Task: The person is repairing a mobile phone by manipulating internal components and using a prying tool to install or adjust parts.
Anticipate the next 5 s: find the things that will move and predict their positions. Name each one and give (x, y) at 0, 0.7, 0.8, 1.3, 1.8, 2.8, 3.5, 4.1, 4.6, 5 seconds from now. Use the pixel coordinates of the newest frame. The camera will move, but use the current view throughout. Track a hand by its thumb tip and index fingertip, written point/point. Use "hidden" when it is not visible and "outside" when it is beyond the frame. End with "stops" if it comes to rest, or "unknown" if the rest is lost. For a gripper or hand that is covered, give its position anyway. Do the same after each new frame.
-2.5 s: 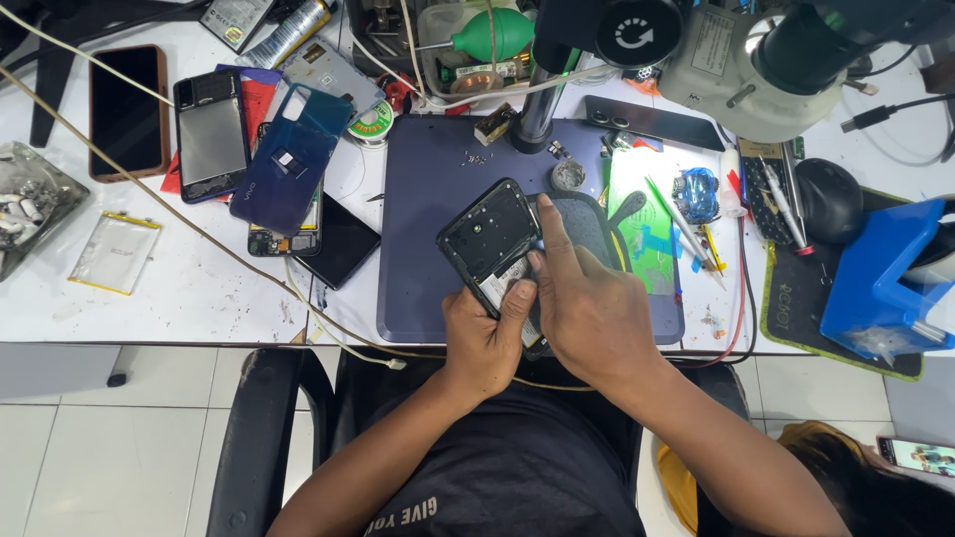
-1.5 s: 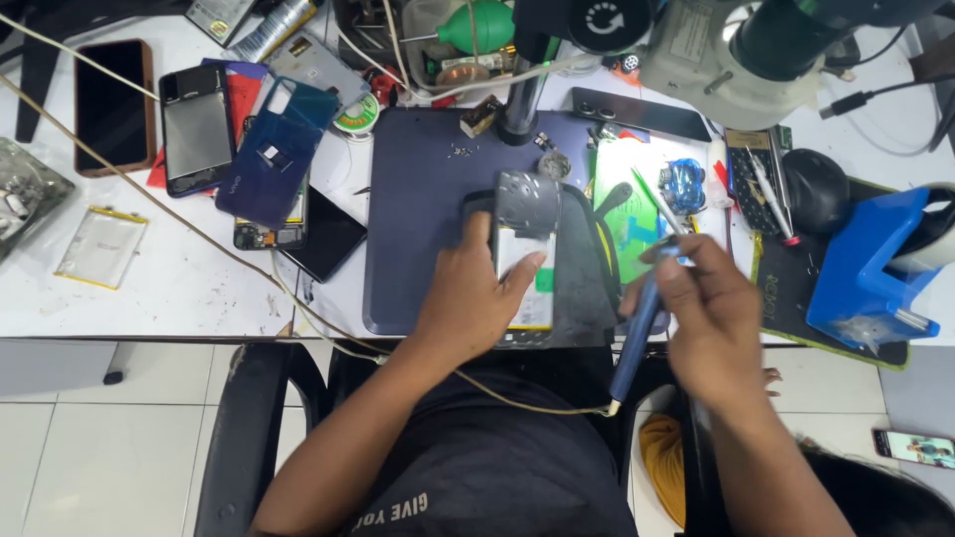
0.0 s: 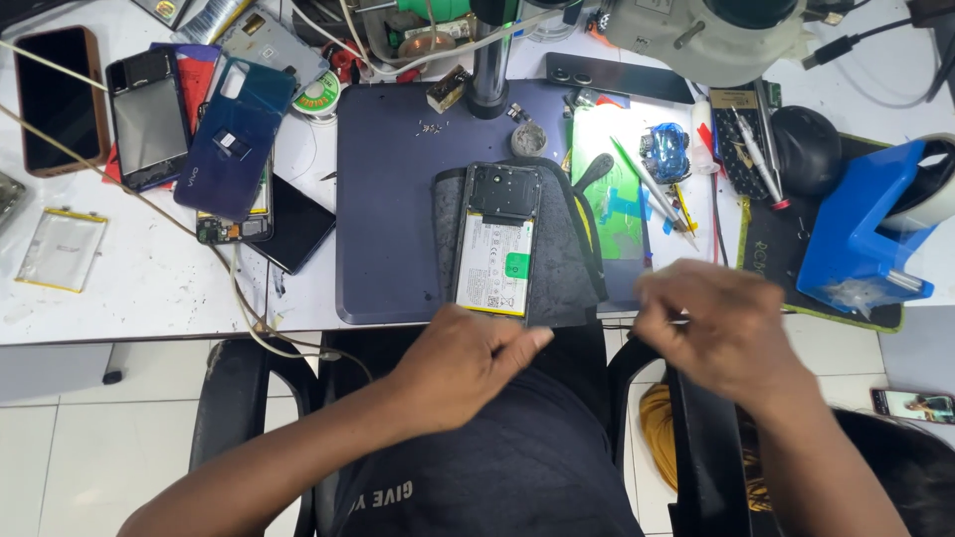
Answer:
opened phone frame with white battery and green tab: (497, 249) (497, 249) (497, 249) (510, 255) (478, 264) (463, 264) (467, 264) stops
blue corded pen-shaped rotary tool: hidden (639, 283) (638, 281) (631, 276) (536, 255) (524, 254) (521, 253) (528, 250) (513, 265) (511, 264)
left hand: (546, 334)/(484, 372) (457, 242)/(551, 223) (475, 255)/(554, 240) (486, 298)/(530, 215) (494, 283)/(466, 224) (485, 281)/(467, 219) stops
right hand: (642, 295)/(640, 299) (633, 286)/(612, 264) (631, 278)/(607, 256) (632, 257)/(610, 210) (537, 276)/(534, 223) (528, 273)/(521, 225) (527, 271)/(518, 222) (532, 264)/(526, 219) (515, 281)/(504, 236) (514, 280)/(503, 234)

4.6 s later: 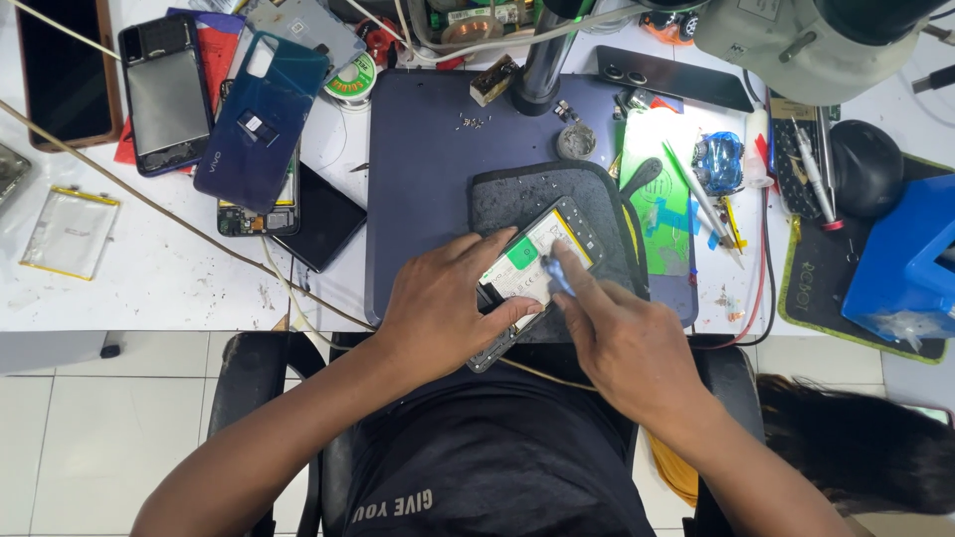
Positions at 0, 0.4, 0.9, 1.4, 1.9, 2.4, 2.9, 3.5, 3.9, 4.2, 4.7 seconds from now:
opened phone frame with white battery and green tab: (519, 280) (519, 281) (521, 280) (519, 281) (519, 280) (521, 281) (523, 264) (531, 277) (562, 277) stops
blue corded pen-shaped rotary tool: (561, 280) (559, 279) (551, 287) (556, 282) (550, 286) (550, 287) (579, 280) (602, 283) (607, 295) (603, 300) (594, 303)
left hand: (532, 298)/(513, 229) (532, 299)/(513, 229) (535, 300)/(514, 229) (534, 303)/(514, 228) (531, 301)/(512, 228) (531, 302)/(515, 228) (508, 277)/(495, 202) (529, 274)/(508, 238) (570, 233)/(584, 233) (584, 241)/(585, 266) (495, 204)/(497, 234)
right hand: (562, 298)/(553, 248) (562, 296)/(552, 247) (555, 310)/(544, 258) (559, 304)/(546, 250) (554, 309)/(543, 257) (557, 308)/(540, 256) (580, 305)/(568, 250) (603, 311)/(594, 255) (614, 314)/(592, 285) (606, 319)/(594, 283) (596, 330)/(595, 295)

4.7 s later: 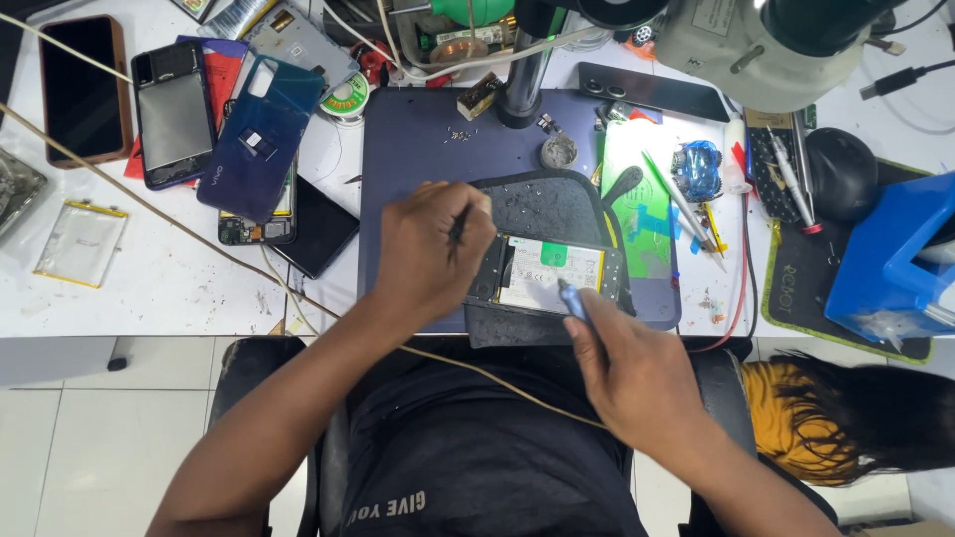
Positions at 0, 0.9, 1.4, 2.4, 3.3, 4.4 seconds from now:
opened phone frame with white battery and green tab: (540, 276) (516, 271) (515, 274) (519, 277) stops
blue corded pen-shaped rotary tool: (573, 303) (567, 287) (559, 290) (549, 293) stops
left hand: (474, 208)/(477, 236) (481, 252)/(466, 237) (484, 262)/(474, 239) (486, 265)/(476, 243) stops
right hand: (575, 329)/(574, 295) (567, 309)/(568, 256) (561, 311)/(560, 258) (550, 312)/(550, 261) stops

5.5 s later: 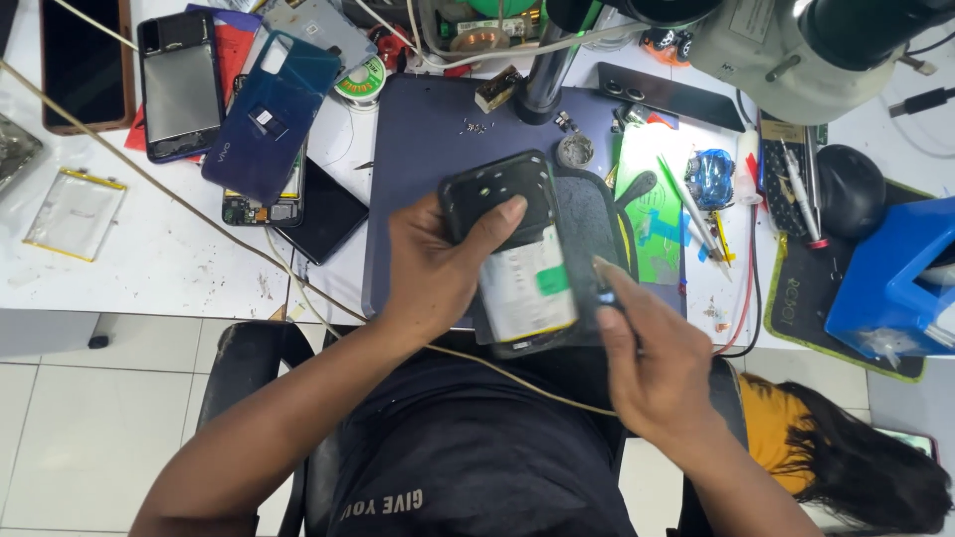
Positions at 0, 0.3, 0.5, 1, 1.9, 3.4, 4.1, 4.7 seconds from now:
blue corded pen-shaped rotary tool: (606, 298) (579, 275) (571, 268) (556, 262) (546, 248) (536, 218) (540, 215) (556, 267)
left hand: (517, 207)/(516, 202) (518, 181)/(516, 197) (514, 195)/(499, 185) (514, 209)/(473, 174) (515, 214)/(472, 175) (504, 223)/(480, 179) stops
right hand: (607, 317)/(605, 265) (580, 287)/(573, 242) (570, 277)/(570, 239) (555, 269)/(559, 228) (546, 253)/(551, 210) (533, 224)/(541, 175) (541, 216)/(539, 169) (560, 271)/(562, 227)

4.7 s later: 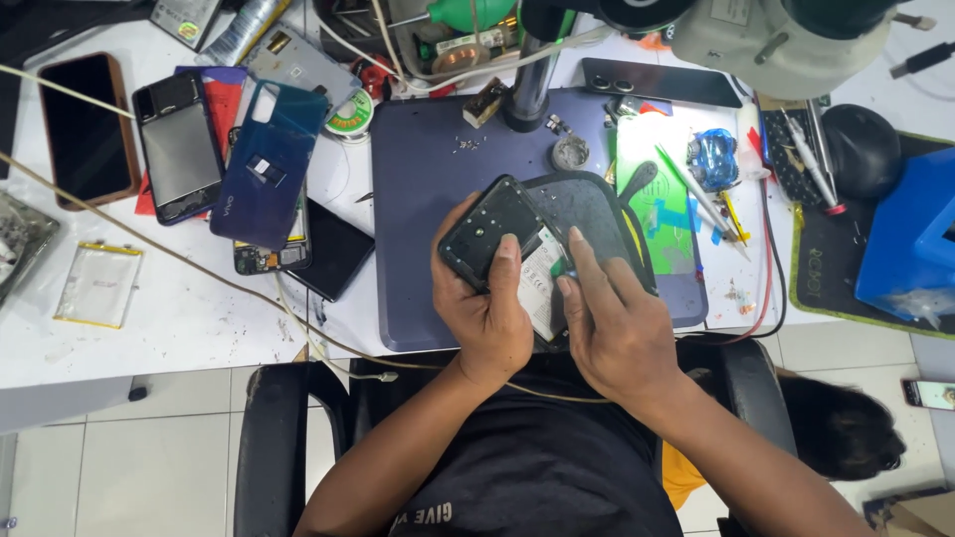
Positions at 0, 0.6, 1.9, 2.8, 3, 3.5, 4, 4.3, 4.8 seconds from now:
opened phone frame with white battery and green tab: (518, 264) (518, 263) (515, 261) (514, 266) (514, 266) (540, 261) (541, 299) (521, 293) (521, 293)
blue corded pen-shaped rotary tool: (567, 277) (556, 264) (545, 252) (534, 236) (537, 234) (629, 316) (650, 360) (686, 336) (591, 409)
left hand: (508, 238)/(475, 202) (513, 242)/(478, 206) (508, 249)/(476, 208) (507, 246)/(478, 202) (505, 248)/(476, 204) (533, 222)/(486, 190) (591, 265)/(570, 210) (681, 341)/(701, 327) (689, 411)/(615, 442)
right hand: (571, 282)/(568, 237) (556, 265)/(556, 220) (546, 257)/(545, 210) (540, 239)/(533, 187) (541, 234)/(533, 185) (634, 240)/(601, 207) (675, 277)/(655, 274) (646, 353)/(667, 326) (713, 429)/(701, 410)

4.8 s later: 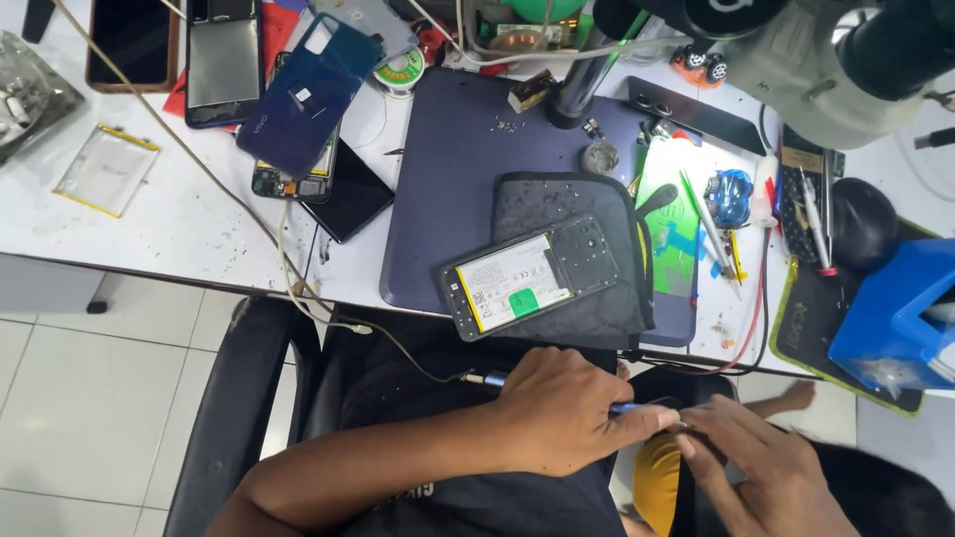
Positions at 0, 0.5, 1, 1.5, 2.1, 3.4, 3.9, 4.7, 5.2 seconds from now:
opened phone frame with white battery and green tab: (528, 276) (528, 276) (528, 276) (528, 276) (555, 276) (563, 266) stops
blue corded pen-shaped rotary tool: (575, 397) (566, 401) (540, 375) (672, 378) (687, 356) (592, 252) stops
left hand: (672, 413)/(589, 435) (668, 432)/(580, 439) (651, 390)/(579, 403) (690, 395)/(683, 382) (603, 253)/(559, 187) (580, 269)/(573, 195) (573, 270)/(575, 190) (571, 274)/(574, 191) (570, 275)/(572, 199)
right hand: (683, 443)/(674, 425) (692, 441)/(693, 446) (719, 378)/(738, 358) (612, 412)/(639, 425) (721, 316)/(658, 283) (592, 263)/(607, 206) (592, 265)/(605, 206) (596, 259)/(603, 200) (597, 259)/(604, 200)

